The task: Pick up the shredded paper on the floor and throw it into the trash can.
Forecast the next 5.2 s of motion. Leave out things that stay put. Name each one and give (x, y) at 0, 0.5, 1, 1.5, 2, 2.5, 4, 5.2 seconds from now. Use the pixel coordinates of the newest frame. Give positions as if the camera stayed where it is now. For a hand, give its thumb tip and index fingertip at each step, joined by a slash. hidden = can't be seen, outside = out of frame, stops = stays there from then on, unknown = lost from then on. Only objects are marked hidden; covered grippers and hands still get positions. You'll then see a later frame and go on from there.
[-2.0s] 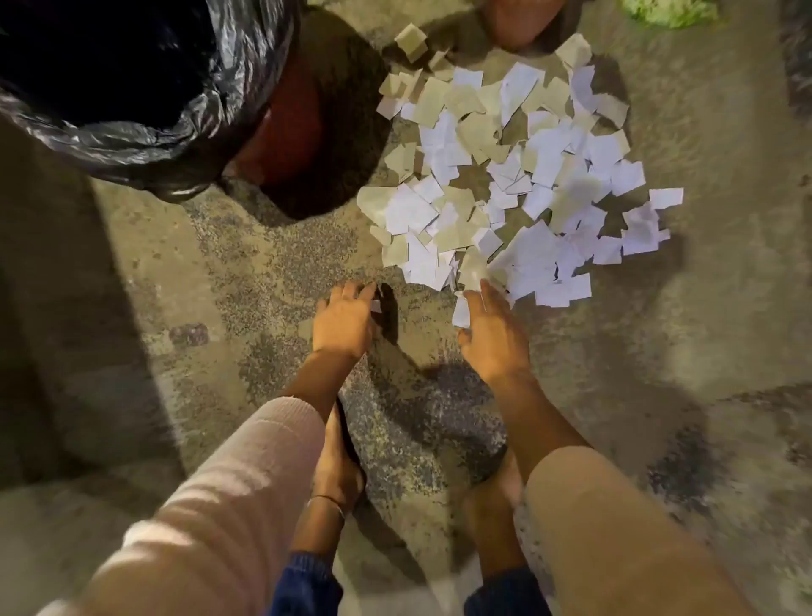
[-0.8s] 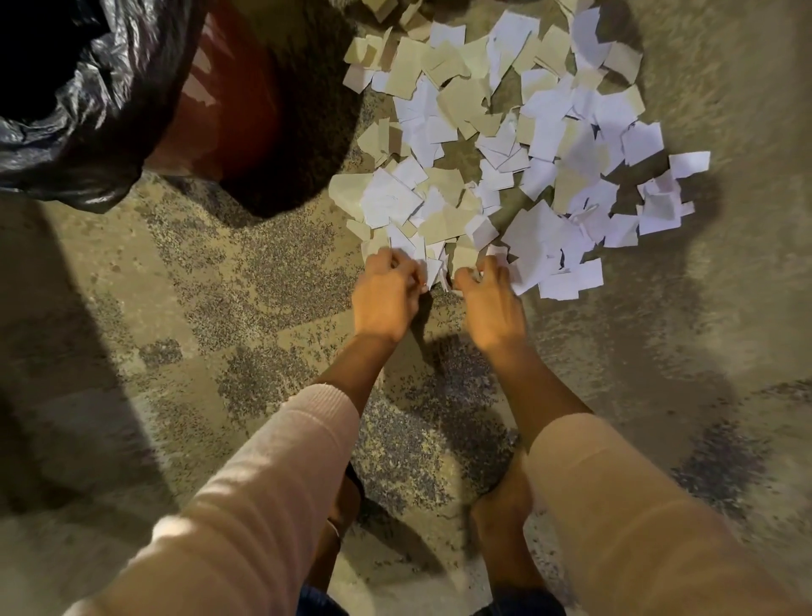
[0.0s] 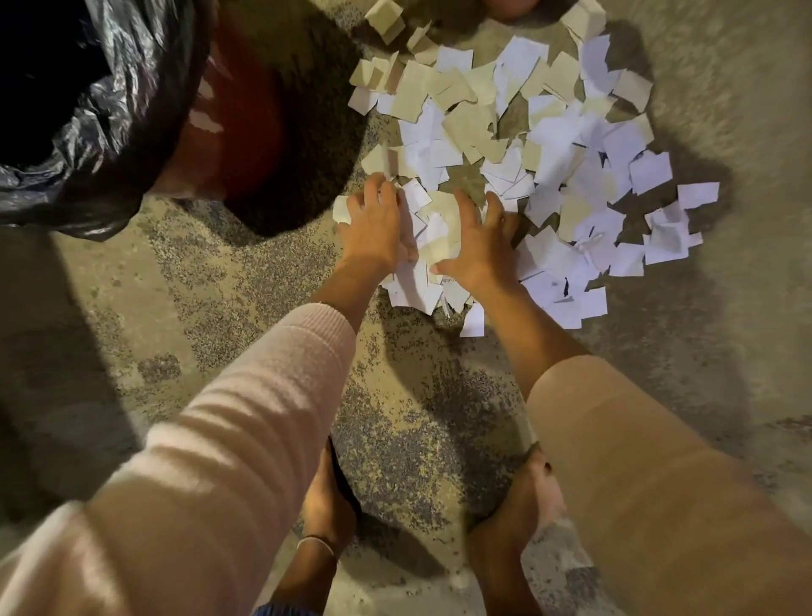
handful of torn paper scraps: (429, 226) (427, 224) (431, 222) (412, 213) (267, 98) outside (141, 97) (141, 97)
handful of torn paper scraps: hidden hidden hidden (422, 269) (422, 269) (422, 269) (422, 269) (434, 251)
left hand: (409, 253)/(388, 197) (397, 257)/(398, 206) (411, 246)/(410, 228) (383, 227)/(371, 214) (201, 137)/(166, 118) outside outside (405, 294)/(392, 221)
right hand: (435, 269)/(460, 196) (459, 255)/(447, 222) (466, 234)/(465, 207) (454, 202)/(466, 169) outside unknown

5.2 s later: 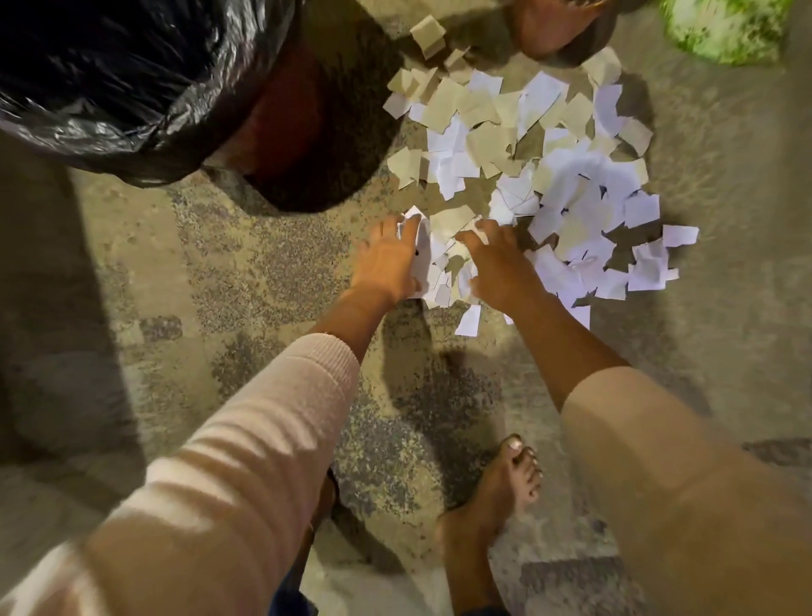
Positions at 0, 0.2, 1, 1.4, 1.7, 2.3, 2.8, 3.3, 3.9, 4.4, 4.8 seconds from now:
handful of torn paper scraps: (440, 254) (437, 258) (441, 274) (445, 282) (448, 287) (436, 253) (383, 174) (190, 25) (212, 81) stops
left hand: (413, 287)/(410, 220) (407, 284)/(402, 208) (421, 297)/(409, 246) (421, 291)/(423, 260) (424, 293)/(431, 281) (394, 263)/(398, 255) (291, 181)/(286, 170) outside (76, 28)/outside (306, 37)/outside (519, 241)/(512, 173)
right hand: (478, 277)/(464, 237) (477, 270)/(454, 221) (479, 303)/(453, 242) (483, 284)/(464, 270) (485, 291)/(472, 277) (489, 246)/(472, 229) (445, 108)/(407, 95) outside outside (378, 35)/outside (558, 217)/(573, 180)

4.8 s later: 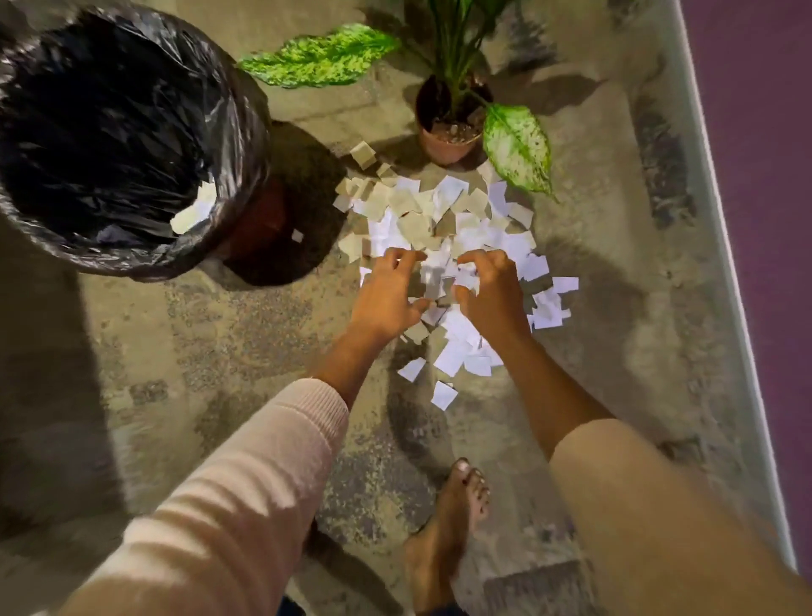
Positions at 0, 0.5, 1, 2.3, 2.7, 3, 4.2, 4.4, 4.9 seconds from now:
handful of torn paper scraps: (469, 248) (469, 248) (479, 254) (455, 274) (429, 235) (324, 147) (192, 188) stops
left hand: (430, 305)/(421, 259) (466, 317)/(463, 260) (457, 288)/(462, 227) (423, 278)/(434, 270) (381, 240)/(393, 225) (267, 164)/(271, 144) (131, 158)/(141, 128) (178, 153)/(188, 128) (375, 230)/(366, 181)
right hand: (454, 288)/(461, 262) (479, 308)/(498, 273) (472, 286)/(504, 234) (472, 275)/(475, 263) (452, 231)/(450, 227) (351, 143)/(332, 147) (149, 138)/(146, 107) (212, 126)/(208, 109) (386, 216)/(393, 193)

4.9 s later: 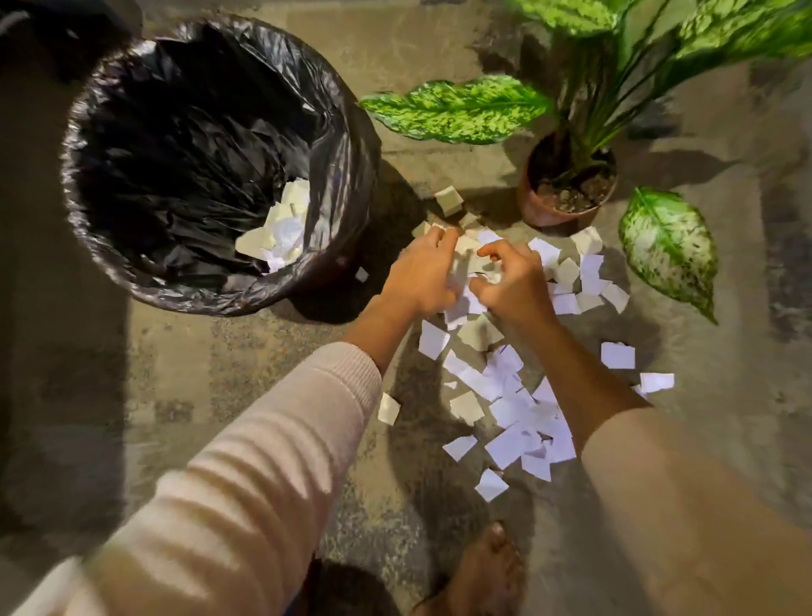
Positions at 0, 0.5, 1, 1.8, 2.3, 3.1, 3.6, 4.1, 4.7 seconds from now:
handful of torn paper scraps: (467, 254) (457, 253) (459, 271) (453, 355) (460, 363) (428, 278) (256, 171) (251, 177) (281, 221)
left hand: (455, 292)/(455, 234) (446, 291)/(458, 212) (449, 298)/(458, 242) (418, 373)/(435, 342) (410, 363)/(433, 355) (334, 312)/(366, 288) (104, 203)/(123, 175) (162, 184)/(135, 120) (211, 201)/(201, 149)
right hand: (471, 278)/(483, 254) (452, 294)/(467, 230) (451, 319)/(461, 249) (477, 374)/(462, 353) (490, 377)/(489, 356) (437, 291)/(482, 258) (210, 160)/(236, 117) (163, 176)/(207, 125) (263, 171)/(274, 146)

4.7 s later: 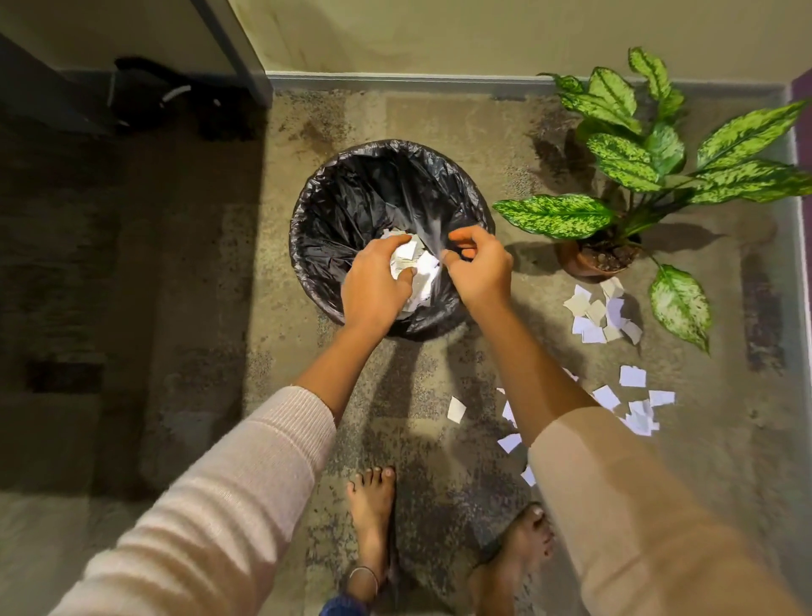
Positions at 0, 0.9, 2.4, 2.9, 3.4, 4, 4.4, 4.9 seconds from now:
left hand: (412, 268)/(407, 236) (473, 360)/(470, 330) (480, 440)/(502, 391) (458, 428)/(483, 393) (463, 402)/(472, 397) (521, 438)/(555, 378) (536, 432)/(555, 409) (534, 426)/(542, 419)
right hand: (447, 252)/(452, 237) (520, 371)/(518, 360) (538, 428)/(544, 402) (530, 465)/(574, 449) (548, 462)/(546, 451) (547, 455)/(610, 427) (545, 440)/(571, 415) (556, 436)/(560, 429)

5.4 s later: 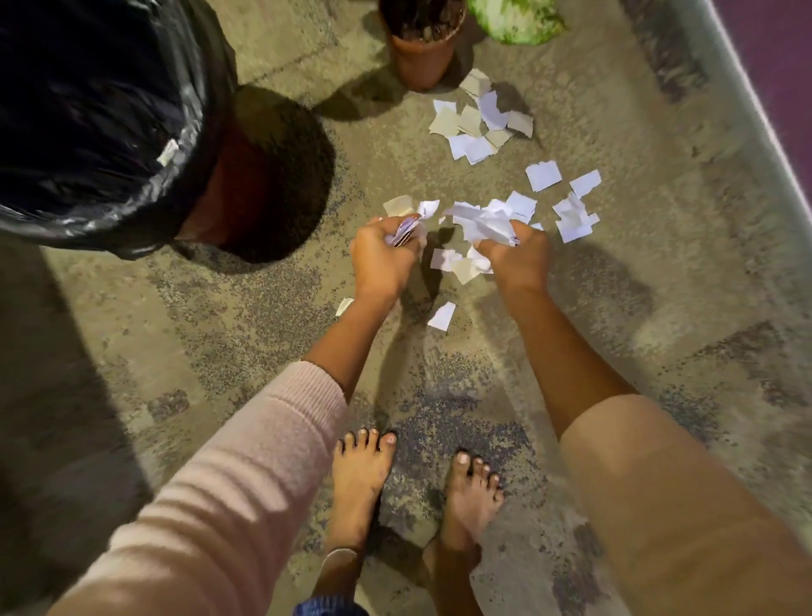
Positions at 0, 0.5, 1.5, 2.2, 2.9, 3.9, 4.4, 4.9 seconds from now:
handful of torn paper scraps: (450, 225) (290, 90) (141, 120) (144, 152) (144, 152) hidden hidden hidden
left hand: (423, 237)/(423, 225) (193, 99)/(155, 52) (68, 99)/(29, 77) (147, 69)/(125, 35) (369, 303)/(359, 274) (436, 273)/(443, 252) (440, 261)/(439, 238) (439, 254)/(437, 226)
right hand: (471, 241)/(486, 236) (267, 85)/(278, 65) (66, 87)/(85, 39) (167, 61)/(163, 41) (427, 306)/(423, 289) (465, 279)/(459, 275) (469, 272)/(464, 245) (463, 256)/(471, 239)

